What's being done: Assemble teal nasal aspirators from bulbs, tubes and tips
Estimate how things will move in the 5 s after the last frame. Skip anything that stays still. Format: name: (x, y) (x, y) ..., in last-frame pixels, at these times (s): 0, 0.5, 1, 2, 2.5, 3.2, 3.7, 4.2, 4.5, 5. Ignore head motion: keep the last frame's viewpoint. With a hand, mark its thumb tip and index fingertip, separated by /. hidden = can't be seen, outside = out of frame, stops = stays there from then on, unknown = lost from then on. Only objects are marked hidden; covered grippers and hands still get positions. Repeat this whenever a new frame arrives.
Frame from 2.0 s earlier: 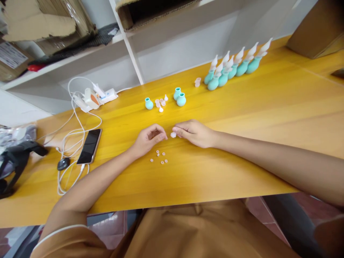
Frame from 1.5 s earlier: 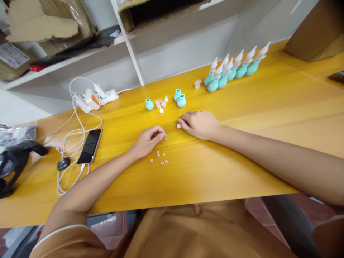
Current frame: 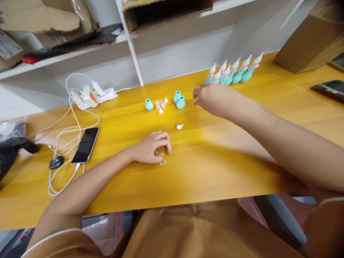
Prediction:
white nozzle tip: (180, 127) (180, 127) (180, 127) (180, 127) (180, 127) (180, 127) (180, 127) (178, 131) (176, 138) (174, 136)
clear plastic tube: hidden (177, 140) (173, 143) (174, 140) (174, 140) (172, 143) (164, 138) stops
small clear valve ring: (162, 155) (165, 149) (168, 143) (168, 141) (169, 141) hidden hidden hidden hidden hidden
left hand: (161, 157)/(168, 154) (165, 149)/(167, 149) (171, 146)/(164, 142) (169, 144)/(166, 144) (168, 144)/(168, 144) (169, 150)/(172, 140) (163, 141)/(164, 138) (164, 141)/(166, 137) (167, 143)/(166, 139) (167, 142)/(166, 138)

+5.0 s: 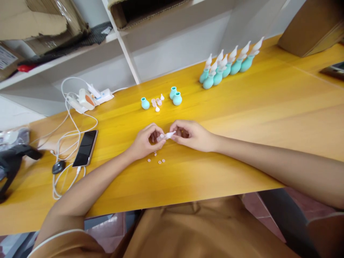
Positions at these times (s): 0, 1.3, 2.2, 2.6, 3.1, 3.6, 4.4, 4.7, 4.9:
white nozzle tip: (170, 135) (169, 143) (169, 139) (172, 127) (179, 104) (178, 104) (175, 122) (171, 131) (173, 134)
clear plastic tube: (162, 137) (163, 144) (162, 140) (164, 128) (172, 102) (171, 103) (167, 122) (164, 131) (165, 134)
teal bulb: (177, 99) (177, 99) (177, 99) (177, 99) (177, 99) (179, 99) (155, 130) (152, 132) (153, 135)
left hand: (164, 141)/(163, 137) (168, 149)/(160, 146) (159, 137)/(161, 139) (157, 128)/(159, 140) (160, 130)/(160, 142) (159, 129)/(159, 140) (154, 135)/(159, 130) (161, 132)/(162, 130) (164, 135)/(163, 134)
right hand: (171, 138)/(172, 136) (170, 146)/(172, 146) (168, 136)/(182, 144) (172, 124)/(184, 137) (180, 106)/(182, 116) (179, 105)/(180, 113) (177, 120)/(185, 132) (172, 131)/(181, 137) (171, 140)/(181, 139)

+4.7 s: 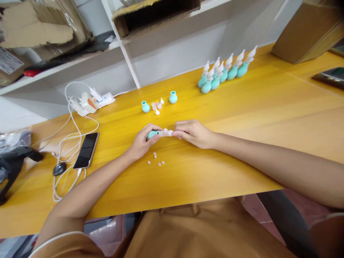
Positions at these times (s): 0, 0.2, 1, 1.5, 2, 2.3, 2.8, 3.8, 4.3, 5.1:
white nozzle tip: (171, 133) (172, 136) (175, 142) (175, 145) (175, 147) (176, 148) (175, 148) (171, 136) (178, 91) (236, 65)
clear plastic tube: (164, 133) (165, 136) (169, 140) (169, 144) (169, 146) (170, 147) (169, 146) (165, 136) (176, 97) (234, 72)
teal bulb: (153, 135) (154, 137) (159, 141) (158, 143) (159, 146) (160, 146) (161, 147) (154, 138) (168, 106) (227, 81)
left hand: (161, 135)/(162, 133) (164, 137)/(163, 137) (167, 144)/(165, 138) (169, 148)/(164, 142) (170, 151)/(165, 145) (170, 152)/(165, 146) (170, 151)/(164, 145) (167, 142)/(161, 136) (154, 135)/(158, 130) (162, 142)/(165, 140)
right hand: (172, 134)/(181, 139) (170, 142)/(180, 142) (168, 146)/(176, 142) (170, 150)/(176, 143) (170, 151)/(177, 144) (170, 152)/(178, 145) (169, 153)/(178, 145) (170, 134)/(178, 142) (182, 85)/(194, 89) (232, 62)/(252, 64)

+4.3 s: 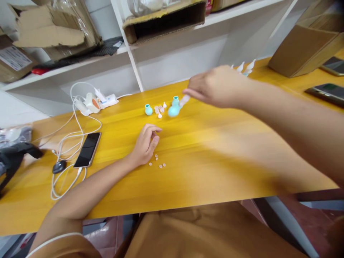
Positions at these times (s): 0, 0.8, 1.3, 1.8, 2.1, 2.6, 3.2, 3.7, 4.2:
white nozzle tip: (187, 97) (235, 76) (230, 77) (228, 76) (218, 82) stops
clear plastic tube: (182, 102) (233, 82) (230, 82) (227, 81) (223, 84) stops
teal bulb: (174, 110) (227, 90) (225, 90) (224, 90) stops
white nozzle tip: (160, 115) (160, 115) (160, 115) (160, 115) (160, 115) (160, 115) (171, 128) (176, 135) (169, 137)
small clear valve ring: (164, 165) (164, 165) (164, 165) (164, 165) (164, 165) (164, 165) hidden hidden (163, 142)
left hand: (157, 137)/(161, 132) (164, 145)/(167, 143) (164, 145)/(167, 143) (165, 145)/(168, 144) (165, 145)/(168, 144) (165, 145)/(167, 148) (164, 165)/(174, 161) (165, 153)/(170, 149) (164, 145)/(166, 140)
right hand: (187, 91)/(197, 96) (233, 73)/(251, 75) (229, 73)/(246, 72) (228, 72)/(245, 73) (223, 58)/(231, 60) (156, 112)/(164, 111) (167, 125)/(177, 129) (172, 130)/(177, 137) (168, 131)/(177, 140)

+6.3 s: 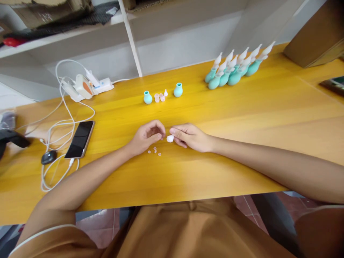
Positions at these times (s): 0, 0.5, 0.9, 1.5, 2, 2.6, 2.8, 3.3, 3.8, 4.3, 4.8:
clear plastic tube: (162, 97) (162, 97) (162, 97) (161, 99) (168, 108) (182, 129) (183, 128) (183, 129) (182, 130) (173, 143) (174, 143)
small clear valve ring: (160, 154) (160, 154) (160, 154) (160, 154) (160, 154) (160, 154) (160, 154) (161, 153) (156, 130) (169, 141) (170, 142)
left hand: (165, 136)/(164, 135) (164, 134)/(164, 137) (163, 136)/(164, 140) (159, 133)/(163, 137) (160, 159)/(166, 158) (160, 153)/(165, 156) (153, 141)/(157, 138) (159, 155)/(161, 154) (159, 129)/(153, 132) (168, 141)/(166, 141) (172, 144)/(170, 142)
right hand: (170, 130)/(177, 142) (168, 135)/(174, 140) (170, 134)/(177, 135) (157, 99)/(159, 93) (168, 111)/(169, 108) (180, 132)/(180, 130) (181, 133)/(181, 131) (181, 133)/(180, 131) (178, 134)/(178, 133) (173, 146)/(172, 144) (173, 148)/(172, 145)

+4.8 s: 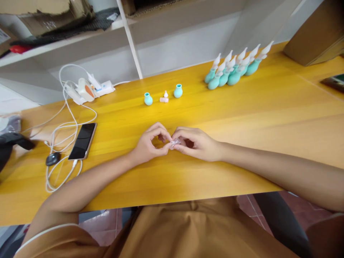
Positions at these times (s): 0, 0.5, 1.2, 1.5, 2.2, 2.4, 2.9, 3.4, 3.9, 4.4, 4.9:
clear plastic tube: (175, 143) (174, 141) (176, 139) (176, 139) (173, 141) (173, 141) (169, 136) (170, 136) (170, 139) stops
left hand: (173, 145)/(171, 142) (171, 142)/(172, 140) (170, 141)/(174, 138) (170, 142)/(173, 140) (173, 146)/(174, 139) (173, 147)/(174, 139) (170, 140)/(171, 132) (168, 134)/(168, 132) (170, 137)/(169, 135) (169, 135)/(171, 134) (171, 137)/(172, 136)
right hand: (174, 148)/(173, 145) (174, 144)/(174, 143) (173, 142)/(173, 141) (173, 143)/(173, 141) (173, 147)/(173, 140) (173, 148)/(174, 142) (180, 127)/(175, 131) (172, 140)/(172, 136) (173, 144)/(174, 139) stops

